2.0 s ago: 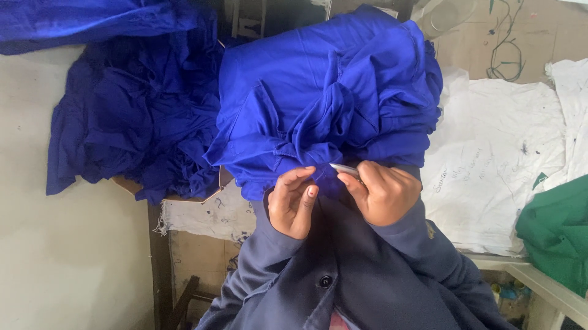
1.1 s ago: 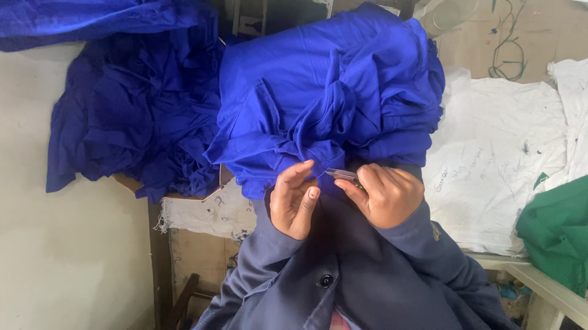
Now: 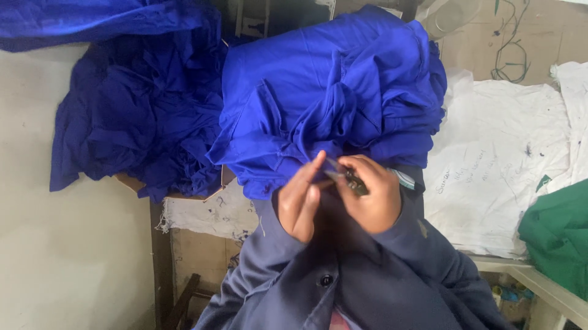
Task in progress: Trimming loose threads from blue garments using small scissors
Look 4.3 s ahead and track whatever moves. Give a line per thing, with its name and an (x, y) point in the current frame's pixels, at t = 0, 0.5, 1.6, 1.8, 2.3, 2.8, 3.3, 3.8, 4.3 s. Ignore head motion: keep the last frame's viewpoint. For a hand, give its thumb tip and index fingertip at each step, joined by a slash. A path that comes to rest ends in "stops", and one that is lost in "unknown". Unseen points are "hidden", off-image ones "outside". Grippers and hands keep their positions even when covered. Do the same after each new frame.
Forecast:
small thread snips: (347, 178) (372, 178) (353, 221) (468, 125) (349, 200) (344, 184) (349, 184) (351, 187) (371, 192)
left hand: (310, 190)/(318, 156) (338, 196)/(332, 182) (314, 183)/(320, 189) (309, 180)/(317, 187) (311, 165)/(323, 173) (314, 169)/(325, 170) (314, 171)/(325, 175) (320, 180)/(330, 182) (321, 181)/(330, 183)
right hand: (335, 174)/(341, 163) (362, 181)/(351, 179) (341, 182)/(342, 175) (444, 100)/(446, 118) (346, 209)/(355, 204) (335, 191)/(352, 192) (337, 191)/(362, 193) (335, 196)/(369, 198) (350, 203)/(369, 192)

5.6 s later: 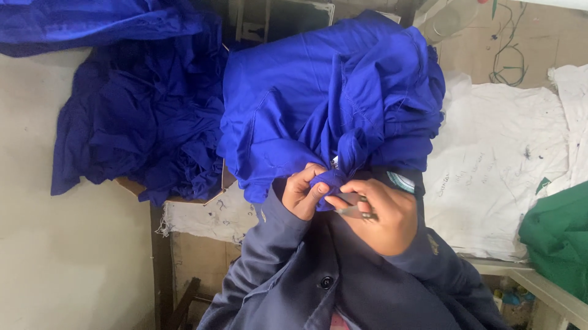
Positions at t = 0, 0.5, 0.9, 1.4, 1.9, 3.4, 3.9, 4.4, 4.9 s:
small thread snips: (358, 207) (391, 189) (413, 178) (370, 184) (381, 190) (365, 195) (358, 191) (364, 195) (355, 191)
left hand: (327, 183)/(329, 186) (325, 181)/(329, 186) (324, 186)/(324, 194) (333, 188)/(332, 176) (348, 205)/(344, 196) (338, 190)/(341, 183) stops
right hand: (334, 194)/(343, 191) (367, 173)/(371, 175) (384, 158)/(390, 158) (337, 187)/(341, 179) (348, 190)/(356, 198) (362, 211)/(374, 196) (345, 203)/(375, 199) (358, 204)/(377, 200) (349, 199)/(373, 201)

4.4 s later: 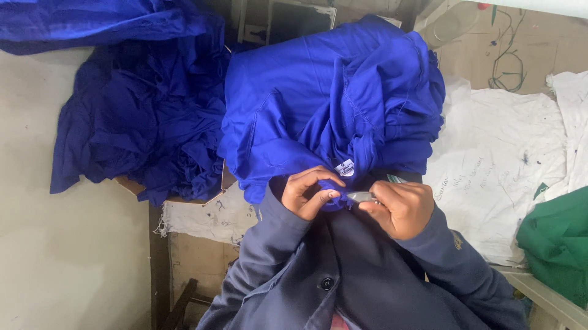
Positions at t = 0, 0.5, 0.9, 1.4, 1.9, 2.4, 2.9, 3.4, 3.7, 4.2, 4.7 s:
small thread snips: (366, 196) (357, 192) (353, 194) (372, 191) (391, 161) (429, 100) (442, 114) (452, 115) (458, 115) (515, 119) (392, 154)
royal blue T-shirt: (340, 130) (341, 129) (340, 129) (341, 129) (419, 168) (279, 66) (350, 87) (360, 128) (349, 128) (332, 119) (327, 100)
left hand: (339, 191)/(342, 184) (341, 193)/(343, 186) (342, 196)/(343, 186) (343, 197)/(345, 187) (332, 165)/(342, 155) (170, 121)/(223, 97) (325, 108)/(327, 107) (301, 163)/(272, 125) (334, 181)/(318, 184) (220, 163)/(222, 165) (288, 155)/(284, 138)
right hand: (359, 205)/(378, 202) (351, 200)/(375, 202) (343, 204)/(373, 202) (353, 206)/(375, 194) (533, 232)/(535, 282) (388, 84)/(416, 107) (398, 133)/(444, 122) (538, 115)/(559, 107) (429, 119)/(457, 120) (468, 112)/(488, 132) (371, 134)/(393, 142)

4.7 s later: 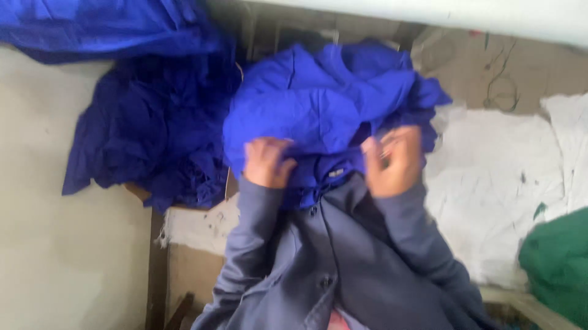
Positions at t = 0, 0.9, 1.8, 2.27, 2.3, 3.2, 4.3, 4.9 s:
small thread snips: (384, 158) (409, 129) (373, 196) (360, 177) (360, 177) (367, 196) (364, 184) (361, 181)
royal blue T-shirt: (326, 110) (332, 116) (337, 115) (329, 118) stops
left hand: (291, 160)/(287, 144) (204, 125)/(206, 125) (324, 147)/(321, 147) (319, 159)/(315, 158) (319, 160)/(315, 158) (323, 163)/(321, 160) stops
right hand: (365, 140)/(385, 147) (391, 130)/(411, 134) (357, 202)/(378, 198) (351, 183)/(371, 185) (349, 184)/(371, 185) (351, 182)/(355, 179) (353, 191)/(379, 194) (351, 188)/(375, 192)

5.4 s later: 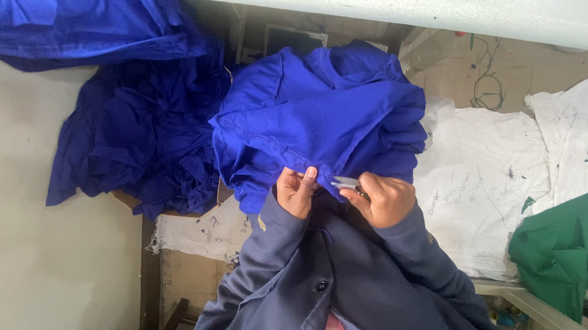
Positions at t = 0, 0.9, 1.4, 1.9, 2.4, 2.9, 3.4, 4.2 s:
small thread snips: (352, 184) (332, 250) (356, 187) (354, 186) (355, 187) (348, 191) (342, 223) (372, 171)
left hand: (315, 167)/(311, 169) (312, 171)/(308, 171) (311, 171)/(309, 172) (314, 174)/(311, 172) (318, 176)/(314, 174) (319, 180)/(320, 179) (314, 174)/(317, 171) (342, 200)/(335, 186)
right hand: (342, 195)/(367, 195) (332, 236)/(323, 234) (347, 198)/(367, 194) (345, 196)/(367, 195) (345, 194)/(371, 199) (336, 200)/(365, 205) (331, 213)/(333, 205) (353, 173)/(349, 176)

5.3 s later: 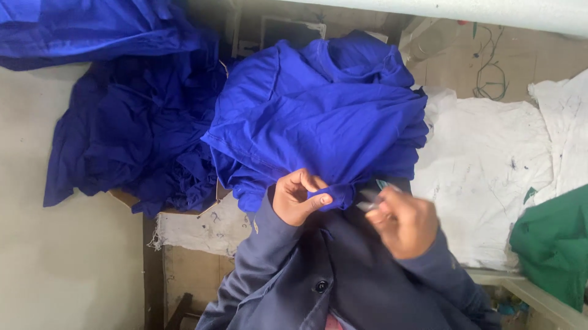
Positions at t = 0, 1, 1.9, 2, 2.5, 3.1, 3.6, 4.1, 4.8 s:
small thread snips: (372, 202) (361, 211) (358, 213) (357, 210) (375, 197) (467, 185) (363, 171) (471, 160) (348, 193)
royal blue T-shirt: (319, 119) (318, 119) (318, 118) (318, 117) (320, 118) (330, 128) (333, 118) (342, 125) (327, 117)
left hand: (332, 199)/(316, 194) (331, 199)/(316, 198) (331, 199)/(314, 200) (330, 200)/(314, 200) (333, 198)/(320, 199) (292, 165)/(298, 156) (282, 163)/(282, 157) (239, 150)/(250, 143) (290, 174)/(291, 162)
right hand: (372, 207)/(385, 208) (348, 222)/(378, 222) (345, 217)/(379, 223) (345, 215)/(377, 222) (352, 186)/(356, 183) (471, 172)/(474, 176) (336, 183)/(363, 161) (464, 147)/(483, 142) (348, 197)/(353, 190)

